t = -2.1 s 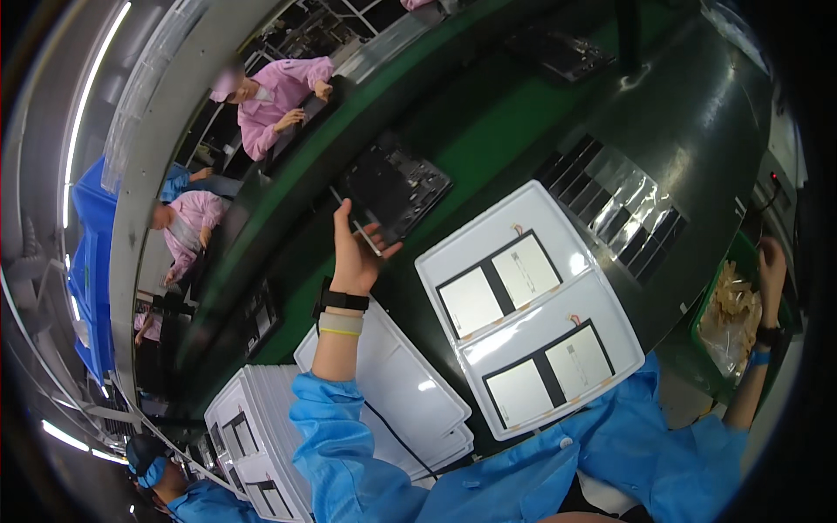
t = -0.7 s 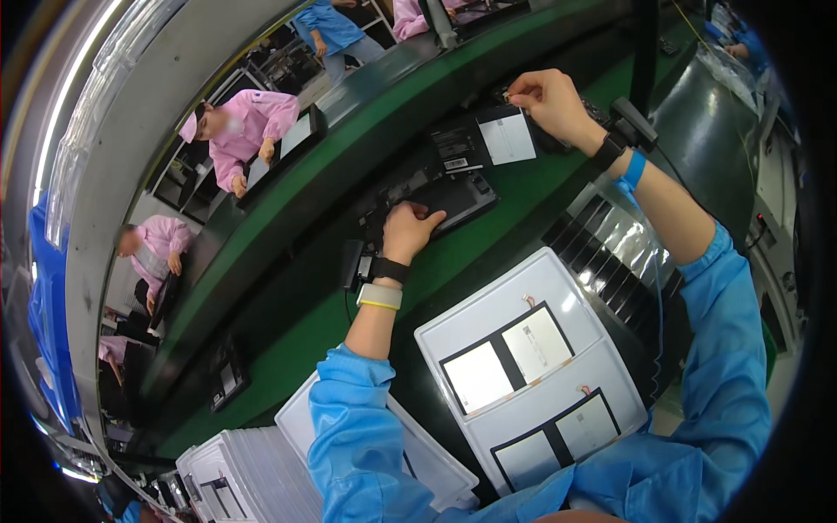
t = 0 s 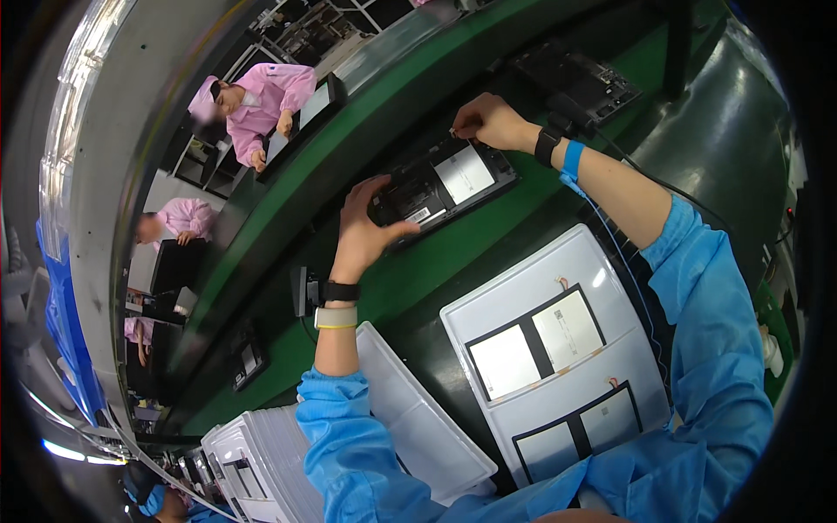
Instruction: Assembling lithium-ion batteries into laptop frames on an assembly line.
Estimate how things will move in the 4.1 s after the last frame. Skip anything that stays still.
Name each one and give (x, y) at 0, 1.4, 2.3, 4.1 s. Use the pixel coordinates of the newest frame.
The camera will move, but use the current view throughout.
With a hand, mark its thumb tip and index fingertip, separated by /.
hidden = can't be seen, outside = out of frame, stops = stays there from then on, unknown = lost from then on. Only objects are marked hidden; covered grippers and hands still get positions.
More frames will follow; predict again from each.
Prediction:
black and silver battery pack: (441, 187) (420, 214) (320, 303) (320, 303)
open black laptop frame: (439, 184) (412, 205) (316, 298) (316, 298)
stack of empty white plastic trays: (408, 421) (408, 421) (408, 421) outside
left hand: (413, 223)/(389, 183) (421, 247)/(392, 204) (359, 254)/(332, 235) outside
right hand: (460, 134)/(456, 130) (453, 230)/(431, 184) (599, 267)/(584, 220) (556, 338)/(513, 320)

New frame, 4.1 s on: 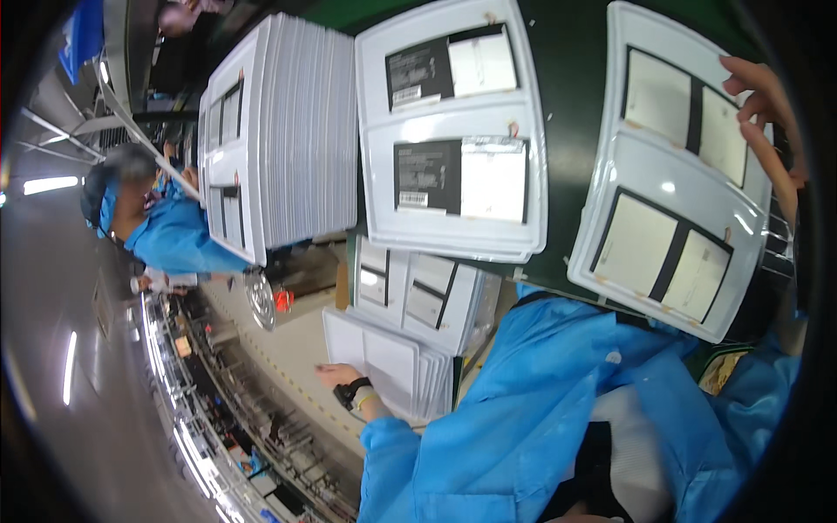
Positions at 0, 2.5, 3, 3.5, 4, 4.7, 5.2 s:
black and silver battery pack: (460, 179) outside outside outside outside hidden hidden
tan adhesive backing paper: hidden outside hidden outside (772, 371) hidden hidden
left hand: (325, 371)/(318, 369) outside outside outside unknown
right hand: (725, 119)/(697, 59) (696, 33)/outside unknown

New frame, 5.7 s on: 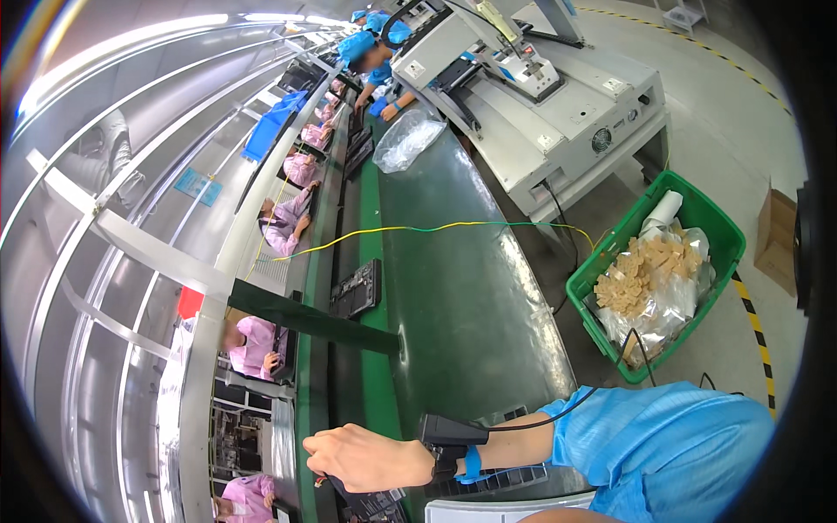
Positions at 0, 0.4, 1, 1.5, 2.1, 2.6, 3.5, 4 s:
black and silver battery pack: (366, 498) (366, 499) (378, 513) (338, 494) (352, 496) (362, 499) outside outside
open black laptop frame: outside outside (375, 521) (380, 522) outside outside outside outside
left hand: (354, 515)/(346, 512) outside (401, 514)/(389, 520) (387, 520)/(384, 522) outside outside outside outside
right hand: (337, 470)/(334, 466) (346, 476)/(334, 480) (360, 488)/(351, 490) (316, 464)/(308, 465) (330, 468)/(323, 470) (341, 471)/(337, 471) (363, 522)/(358, 522) outside

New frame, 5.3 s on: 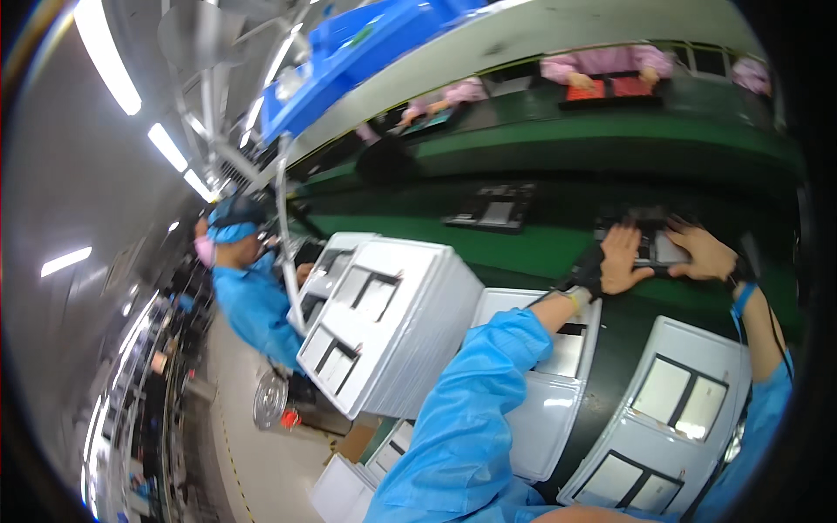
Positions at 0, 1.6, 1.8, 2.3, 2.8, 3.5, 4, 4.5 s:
black and silver battery pack: (657, 248) (599, 220) (610, 220) hidden hidden hidden hidden hidden
open black laptop frame: (647, 238) (605, 199) (618, 190) (765, 206) (799, 232) hidden hidden hidden
left hand: (647, 272)/(638, 227) (539, 198)/(541, 173) (523, 199)/(539, 163) (548, 186)/(554, 151) (571, 166)/(543, 133) (643, 166)/(623, 164) (618, 153)/(599, 156) (628, 162)/(602, 150)
right hand: (674, 280)/(668, 234) (654, 199)/(672, 191) (671, 193)/(691, 184) unknown

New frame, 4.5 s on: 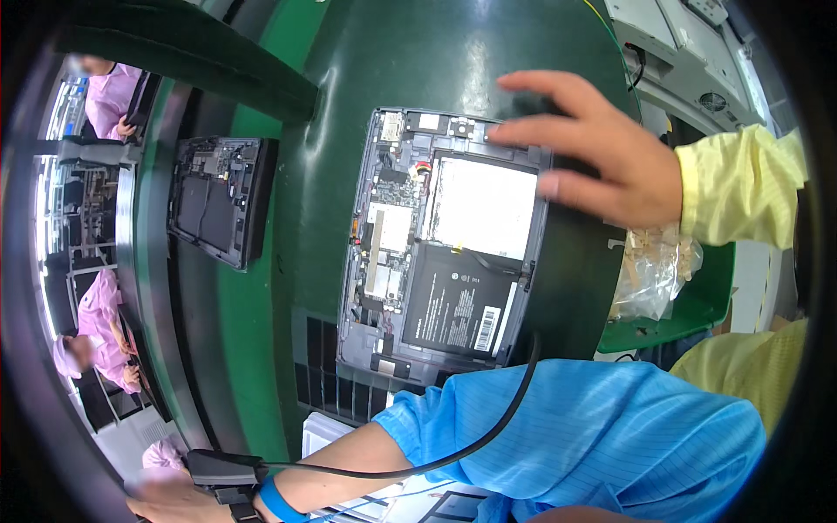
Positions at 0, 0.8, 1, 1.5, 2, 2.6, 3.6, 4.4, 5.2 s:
black and silver battery pack: hidden hidden hidden hidden outside outside (221, 495) (243, 499) (243, 499)
open black laptop frame: hidden hidden hidden hidden outside (199, 516) (207, 490) (239, 491) (239, 491)
clear sheet of black tape strips: (351, 375) (351, 375) (351, 375) (351, 375) (351, 375) (351, 375) (351, 375) (351, 375) (370, 366)
left hand: outside outside outside outside outside (231, 522)/(200, 521) (217, 498)/(208, 486) (221, 458)/(216, 455) (354, 483)/(318, 472)
right hand: (554, 186)/(509, 134) (529, 169)/(489, 116) (560, 153)/(523, 99) (494, 147)/(483, 110) (202, 511)/(153, 466) (463, 347)/(462, 283) (439, 314)/(441, 280) (412, 431)/(416, 415) (304, 335)/(299, 300)

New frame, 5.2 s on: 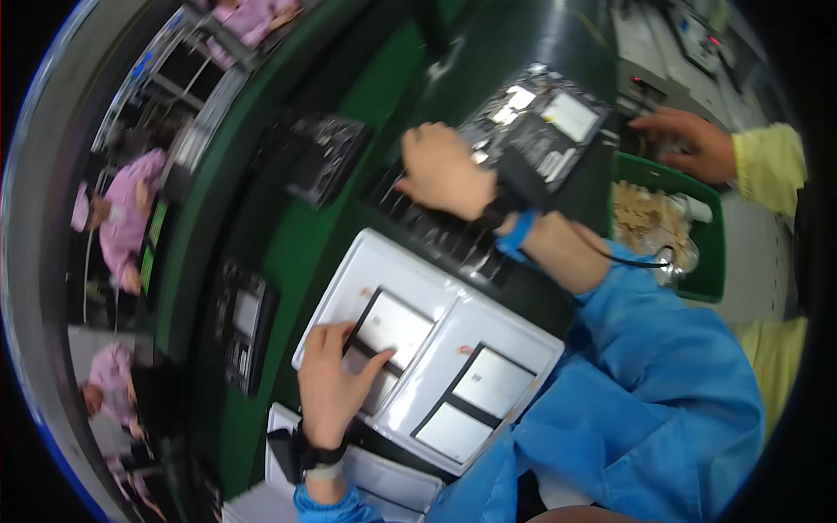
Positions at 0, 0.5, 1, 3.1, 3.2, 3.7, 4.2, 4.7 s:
clear sheet of black tape strips: (442, 229) (442, 242) (441, 242) (441, 175) stops
black tape strip: hidden hidden hidden hidden hidden (415, 347) (383, 257) (369, 323)
left hand: (385, 353)/(352, 327) (401, 234)/(384, 206) (379, 232)/(363, 207) (321, 317)/(348, 281) (331, 322)/(352, 288) (407, 362)/(360, 332) (336, 357)/(317, 341) (369, 358)/(360, 342)
right hand: (402, 184)/(417, 149) (401, 209)/(404, 157) (402, 173)/(398, 163) (407, 101)/(395, 92) (410, 103)/(397, 93) (389, 318)/(396, 309) (381, 250)/(385, 246) (372, 306)/(382, 296)

